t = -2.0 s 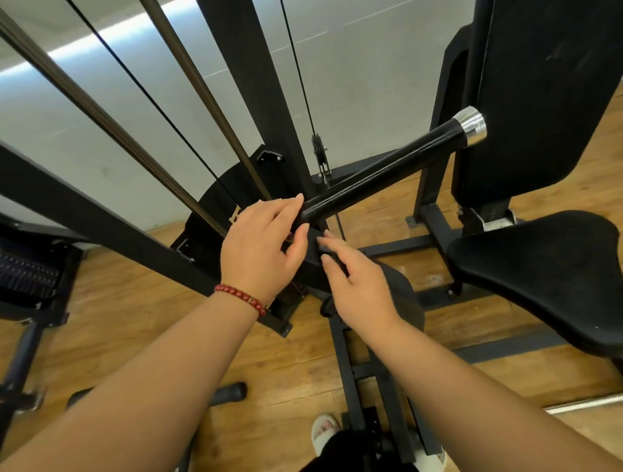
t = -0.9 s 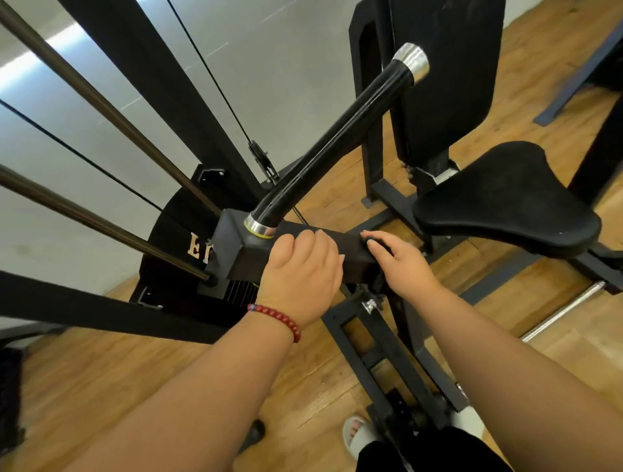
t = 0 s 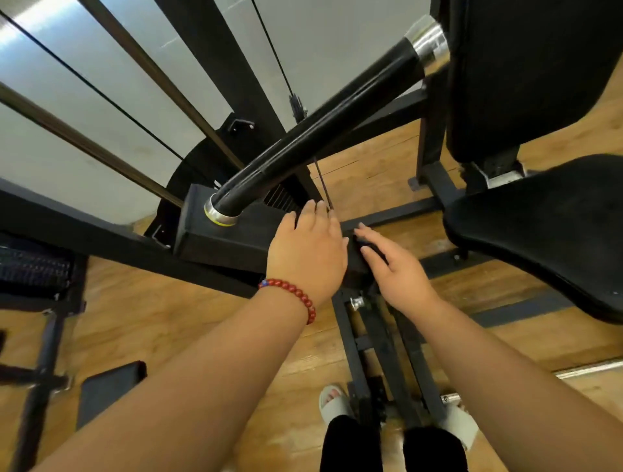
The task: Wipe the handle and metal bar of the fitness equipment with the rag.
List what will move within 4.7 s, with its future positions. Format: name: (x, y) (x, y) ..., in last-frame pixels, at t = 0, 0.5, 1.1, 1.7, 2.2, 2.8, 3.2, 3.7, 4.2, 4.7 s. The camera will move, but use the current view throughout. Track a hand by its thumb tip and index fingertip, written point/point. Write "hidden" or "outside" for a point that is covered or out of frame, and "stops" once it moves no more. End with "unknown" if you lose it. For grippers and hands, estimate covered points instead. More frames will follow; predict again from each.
dark grey rag: (368, 253) (375, 250) (396, 248) (392, 254) (398, 262) (409, 283) (411, 288) (415, 295) (416, 305) (417, 314)
left hand: (347, 231)/(334, 197) (344, 236)/(319, 223) (347, 237)/(320, 233) (383, 247)/(349, 231) (387, 245)/(347, 238) (406, 273)/(388, 243) (401, 278)/(394, 260) (405, 302)/(413, 287) (410, 310)/(409, 300) (412, 319)/(407, 309)
right hand: (363, 248)/(353, 226) (372, 243)/(362, 226) (392, 244)/(384, 230) (386, 249)/(386, 228) (392, 262)/(388, 240) (407, 265)/(402, 253) (410, 274)/(406, 262) (412, 286)/(414, 271) (414, 298)/(417, 288) (418, 308)/(415, 294)

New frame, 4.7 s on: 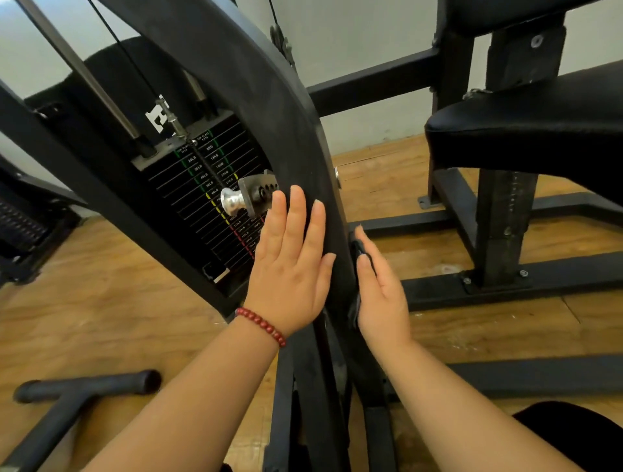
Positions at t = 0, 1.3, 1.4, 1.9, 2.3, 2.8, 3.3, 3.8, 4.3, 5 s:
dark grey rag: (356, 268) (364, 300) (368, 312) (373, 334) (372, 340) (375, 356) (380, 361) (377, 344) (361, 275) (222, 121)
left hand: (330, 248)/(311, 196) (352, 299)/(337, 262) (354, 299)/(337, 262) (356, 312)/(343, 273) (363, 329)/(346, 292) (368, 347)/(347, 311) (369, 351)/(351, 317) (359, 349)/(350, 314) (325, 283)/(314, 240) (163, 68)/outside
right hand: (359, 253)/(357, 226) (368, 286)/(365, 264) (370, 303)/(368, 281) (374, 319)/(363, 304) (376, 320)/(366, 307) (380, 337)/(372, 324) (381, 340)/(373, 327) (377, 329)/(369, 316) (354, 271)/(363, 237) (229, 98)/(169, 1)

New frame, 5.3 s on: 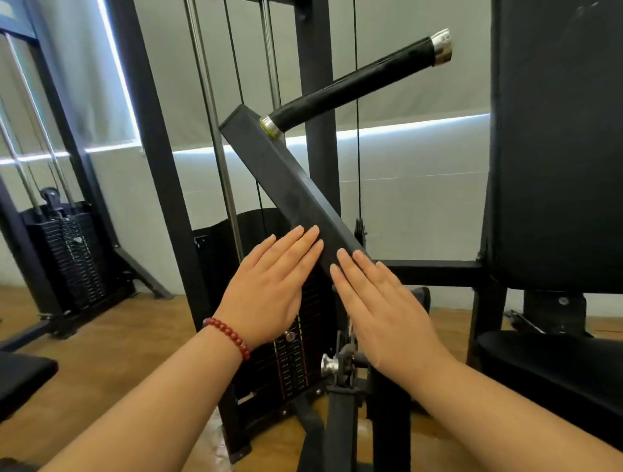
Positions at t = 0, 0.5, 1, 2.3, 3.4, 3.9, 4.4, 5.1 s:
dark grey rag: (338, 303) (307, 258) (277, 214) (235, 133) (272, 116) (262, 117) (295, 147) (305, 161)
left hand: (300, 281)/(316, 238) (278, 254)/(292, 218) (231, 157)/(223, 127) (218, 128)/(231, 111) (222, 111)/(237, 113) (238, 111)/(264, 100) (234, 111)/(267, 108) (234, 108)/(267, 109)
right hand: (357, 309)/(338, 261) (324, 252)/(304, 211) (298, 226)/(276, 182) (238, 137)/(249, 107) (229, 114)/(261, 89) (253, 114)/(293, 104) (286, 132)/(331, 142) (293, 148)/(335, 160)

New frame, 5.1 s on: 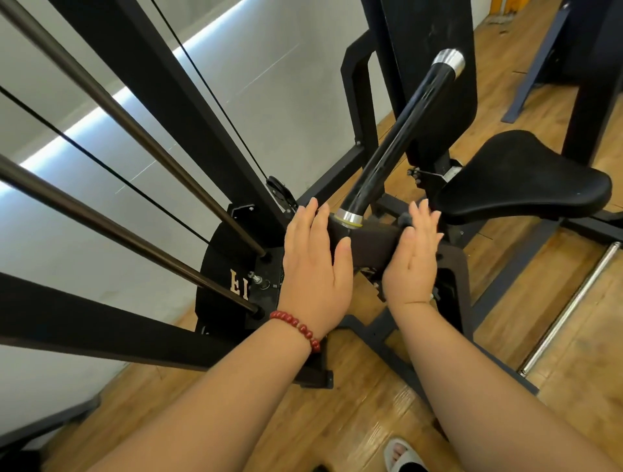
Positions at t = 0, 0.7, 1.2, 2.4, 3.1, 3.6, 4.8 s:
dark grey rag: (403, 222) (388, 235) (412, 234) (425, 232) (449, 234) (444, 247) (457, 250)
left hand: (343, 237)/(326, 201) (371, 222)/(377, 220) (369, 222)/(372, 227) (414, 231)/(393, 240) (416, 242)/(412, 241) (429, 247)/(427, 240) (440, 255)/(434, 238)
right hand: (414, 226)/(412, 202) (399, 227)/(401, 197) (426, 225)/(417, 208) (434, 225)/(420, 210) (461, 229)/(453, 215) (455, 232)/(445, 217) (471, 248)/(458, 236)

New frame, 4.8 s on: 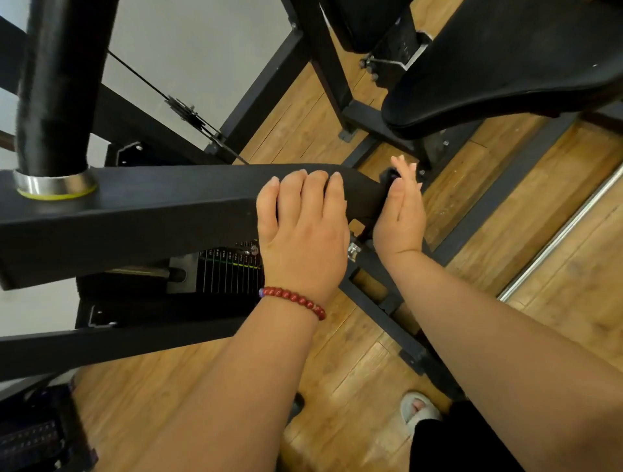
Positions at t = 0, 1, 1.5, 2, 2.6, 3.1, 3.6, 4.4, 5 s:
dark grey rag: (386, 185) (407, 219) (407, 241) (402, 251) (407, 247) (410, 245) (418, 244) (427, 257) (421, 253)
left hand: (333, 205)/(325, 177) (374, 212)/(377, 175) (379, 218)/(383, 185) (390, 235)/(391, 199) (396, 238)/(400, 206) (392, 238)/(402, 210) (416, 244)/(417, 213) (422, 248)/(420, 221) (423, 251)/(425, 226)
right hand: (402, 181)/(391, 163) (413, 212)/(415, 184) (405, 239)/(422, 212) (403, 245)/(416, 218) (411, 238)/(426, 210) (419, 236)/(428, 209) (424, 242)/(426, 219) (441, 248)/(427, 239) (438, 240)/(419, 236)

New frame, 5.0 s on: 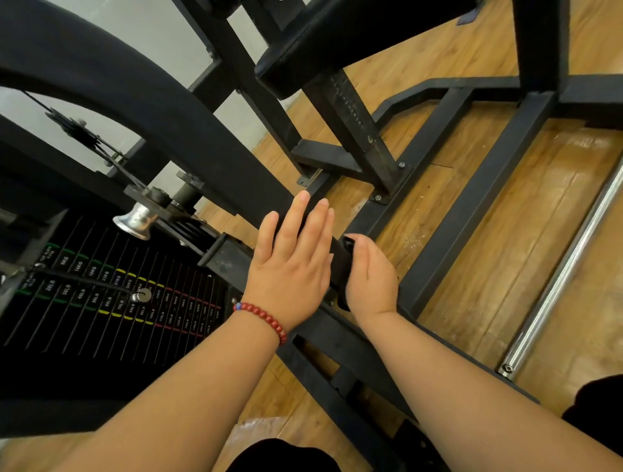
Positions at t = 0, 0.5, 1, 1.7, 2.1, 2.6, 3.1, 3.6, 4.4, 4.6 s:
dark grey rag: (344, 265) (342, 267) (362, 274) hidden hidden hidden hidden hidden hidden hidden
left hand: (327, 247)/(320, 201) (324, 248)/(321, 206) (312, 289)/(311, 254) unknown
right hand: (363, 237)/(341, 240) (335, 248)/(332, 237) (356, 281)/(344, 253) unknown

